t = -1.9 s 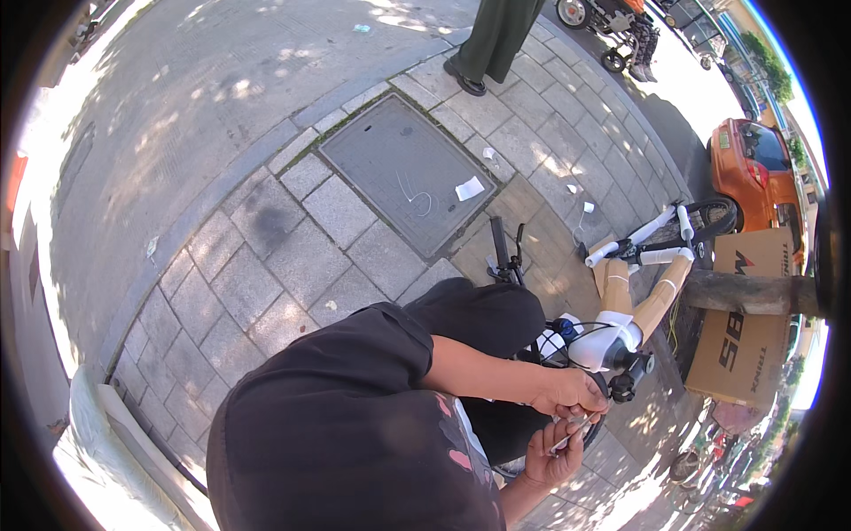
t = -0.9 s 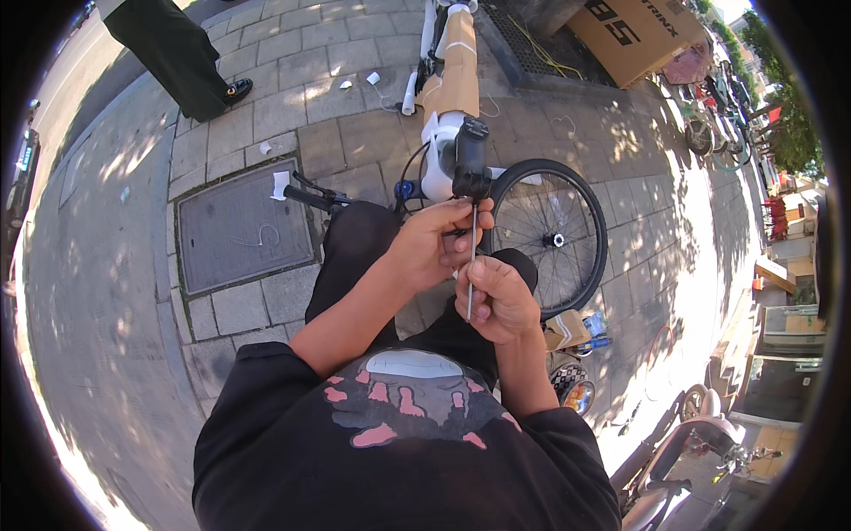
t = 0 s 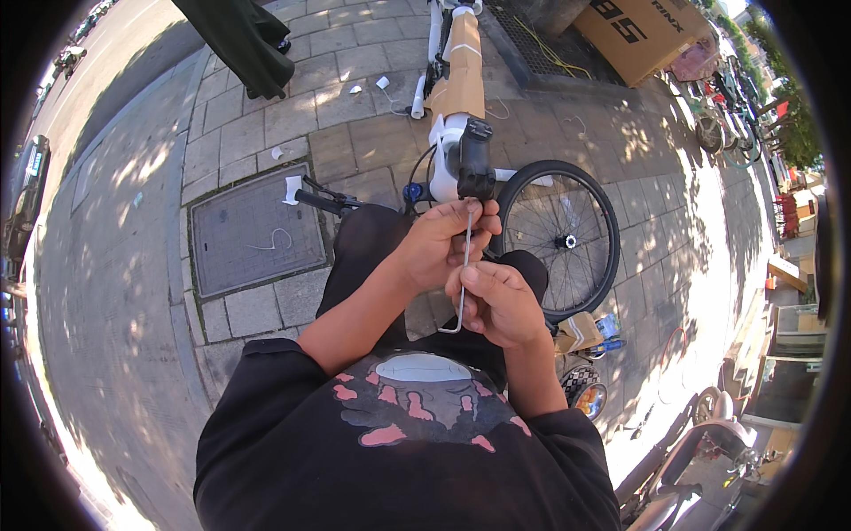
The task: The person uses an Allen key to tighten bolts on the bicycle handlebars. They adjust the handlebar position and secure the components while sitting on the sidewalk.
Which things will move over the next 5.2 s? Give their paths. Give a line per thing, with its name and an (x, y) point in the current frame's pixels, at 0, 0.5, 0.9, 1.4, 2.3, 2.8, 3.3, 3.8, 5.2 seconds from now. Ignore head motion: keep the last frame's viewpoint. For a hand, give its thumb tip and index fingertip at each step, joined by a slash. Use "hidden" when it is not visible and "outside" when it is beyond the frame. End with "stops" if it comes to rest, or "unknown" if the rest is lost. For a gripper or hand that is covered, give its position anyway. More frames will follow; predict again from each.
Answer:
silver Allen key: (465, 269) (473, 269) (478, 264) (479, 262) (468, 258) (465, 258) (465, 239) (463, 231) (475, 254)
left hand: (470, 204)/(490, 209) (465, 203)/(486, 208) (467, 201)/(485, 210) (450, 184)/(480, 200) (449, 176)/(483, 197) (449, 178)/(483, 196) (452, 175)/(480, 195) stops
right hand: (469, 265)/(452, 291) (477, 266)/(459, 289) (484, 262)/(466, 282) (476, 258)/(470, 267) (475, 255)/(452, 266) (478, 250)/(453, 258) (461, 250)/(457, 244) (469, 248)/(448, 240) (481, 263)/(488, 309)

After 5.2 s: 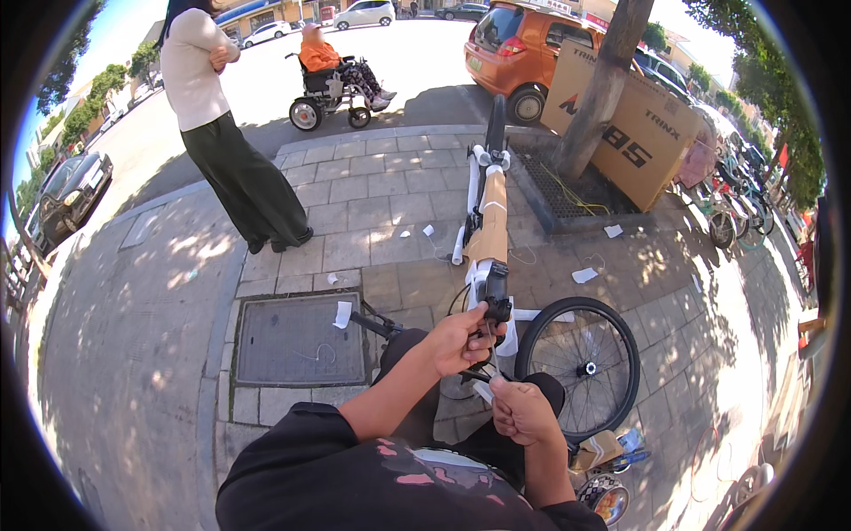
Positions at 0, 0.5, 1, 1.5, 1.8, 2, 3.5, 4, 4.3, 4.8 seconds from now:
left hand: (483, 305)/(505, 319) (491, 308)/(512, 328) (491, 310)/(505, 324) (487, 308)/(504, 328) (489, 309)/(499, 328) (489, 307)/(501, 326) (496, 305)/(498, 325) (500, 307)/(501, 324) (501, 306)/(500, 325) (491, 309)/(491, 329)
right hand: (501, 374)/(505, 409) (489, 380)/(489, 411) (503, 382)/(475, 402) (473, 400)/(481, 409) (467, 403)/(473, 400) (497, 391)/(465, 411) (487, 389)/(482, 404) (481, 396)/(480, 414) (501, 384)/(488, 410) (486, 391)/(481, 417)

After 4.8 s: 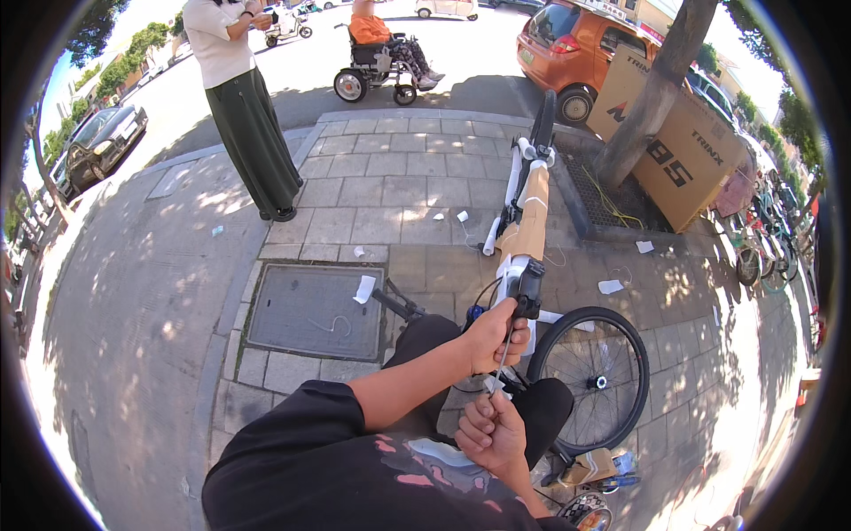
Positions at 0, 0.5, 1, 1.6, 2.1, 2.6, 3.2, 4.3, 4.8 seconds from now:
black stem faceplate: (527, 309) (528, 309) (512, 307) (506, 300) (508, 300) (508, 300) (507, 302) (524, 313) (526, 315)
left hand: (519, 304)/(516, 325) (518, 299)/(515, 325) (509, 296)/(508, 320) (498, 286)/(500, 315) (503, 288)/(503, 314) (506, 288)/(504, 313) (501, 289)/(503, 315) (508, 300)/(513, 324) (510, 305)/(516, 328)
right hand: (502, 389)/(492, 415) (486, 392)/(501, 404) (504, 390)/(491, 410) (474, 394)/(475, 409) (478, 387)/(488, 398) (493, 385)/(476, 398) (484, 389)/(465, 381) (500, 381)/(494, 391) (504, 369)/(492, 373)

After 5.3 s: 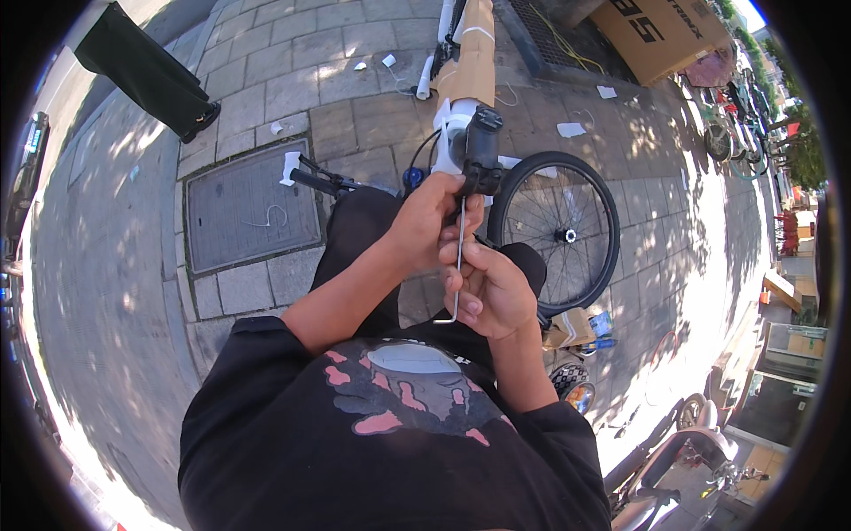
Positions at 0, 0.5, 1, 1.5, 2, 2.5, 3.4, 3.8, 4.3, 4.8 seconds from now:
silver Allen key: (460, 259) (467, 264) (452, 259) (450, 279) (424, 318) (429, 334) (444, 352) (435, 359) (414, 353) (403, 351)
black stem faceplate: (481, 183) (477, 186) (475, 190) (468, 207) (431, 258) (455, 278) (468, 302) (459, 306) (422, 295) (408, 296)
left hand: (454, 177)/(468, 206) (454, 173)/(467, 208) (450, 169)/(468, 201) (445, 197)/(460, 222) (428, 243)/(428, 275) (458, 268)/(448, 297) (470, 287)/(457, 318) (459, 292)/(447, 325) (420, 282)/(416, 315) (404, 282)/(400, 317)
right hand: (470, 245)/(452, 251) (468, 241)/(450, 246) (453, 236)/(449, 249) (446, 254)/(443, 260) (427, 297)/(425, 313) (588, 392)/(586, 390) (581, 391)/(582, 393) (594, 434)/(594, 396) (536, 476)/(507, 471) (434, 251)/(441, 222)

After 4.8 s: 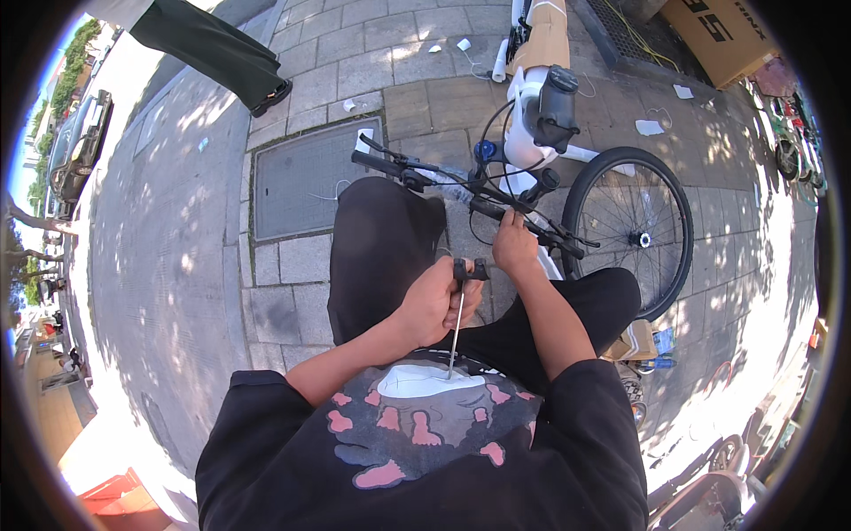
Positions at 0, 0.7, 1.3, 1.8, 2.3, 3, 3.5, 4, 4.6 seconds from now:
silver Allen key: (456, 332) (467, 389) (465, 395) (474, 365) (476, 300) (491, 211) (502, 200) (501, 209) (560, 184)
black stem faceplate: (469, 272) (507, 354) (504, 359) (505, 312) (512, 213) (538, 141) stops
black bicycle handlebar: (477, 202) (470, 242) (518, 201) (516, 124) (522, 118) (536, 132) stops
left hand: (466, 256)/(458, 294) (507, 335)/(495, 358) (501, 342)/(492, 368) (499, 299)/(493, 330) (500, 197)/(505, 240) (519, 135)/(534, 169) (521, 138)/(540, 165) (531, 138)/(556, 155) (522, 148)/(533, 166)
right hand: (504, 235)/(514, 205) (510, 270)/(519, 258) (559, 276)/(599, 261) (574, 174)/(611, 164) (567, 159)/(605, 167) (577, 166)/(579, 116) (573, 177)/(558, 125) (517, 210)/(522, 184) (567, 182)/(571, 124)

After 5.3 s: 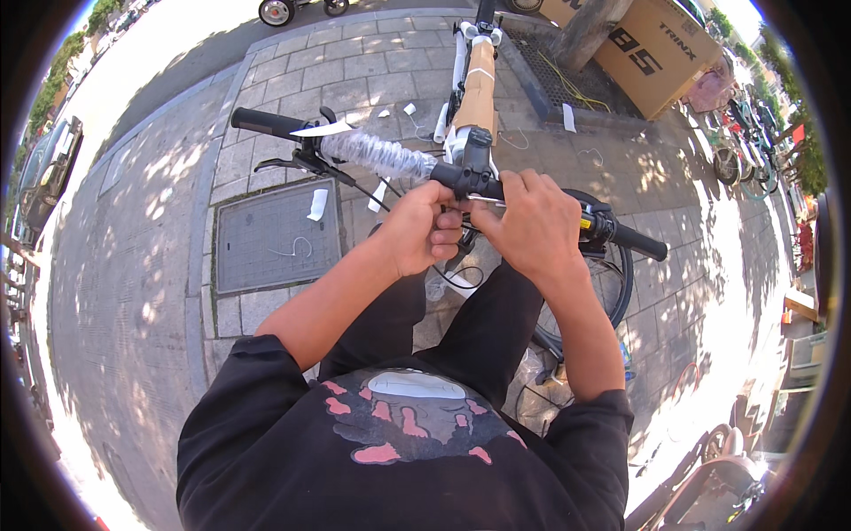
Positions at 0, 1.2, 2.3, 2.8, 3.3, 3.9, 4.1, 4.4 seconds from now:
silver Allen key: (484, 200) (484, 196) (448, 277) (451, 242) (447, 231) (431, 259) (437, 264) (437, 275)
black stem faceplate: (471, 185) (469, 177) (461, 171) (461, 173) (463, 175) (459, 191) (462, 198) (461, 213)
black bicycle handlebar: (469, 182) (468, 177) (463, 170) (463, 172) (465, 175) (460, 188) (462, 196) (461, 212)
left hand: (449, 192)/(460, 206) (446, 194)/(483, 156) (440, 185)/(476, 153) (436, 186)/(475, 155) (439, 190)/(477, 157) (434, 202)/(476, 161) (433, 213)/(466, 172) (430, 227)/(462, 187)
right hand: (484, 206)/(507, 189) (480, 202)/(508, 195) (456, 300)/(439, 283) (446, 255)/(422, 247) (445, 243)/(423, 239) (438, 245)/(421, 243) (445, 250)/(426, 249) (445, 261)/(425, 263)

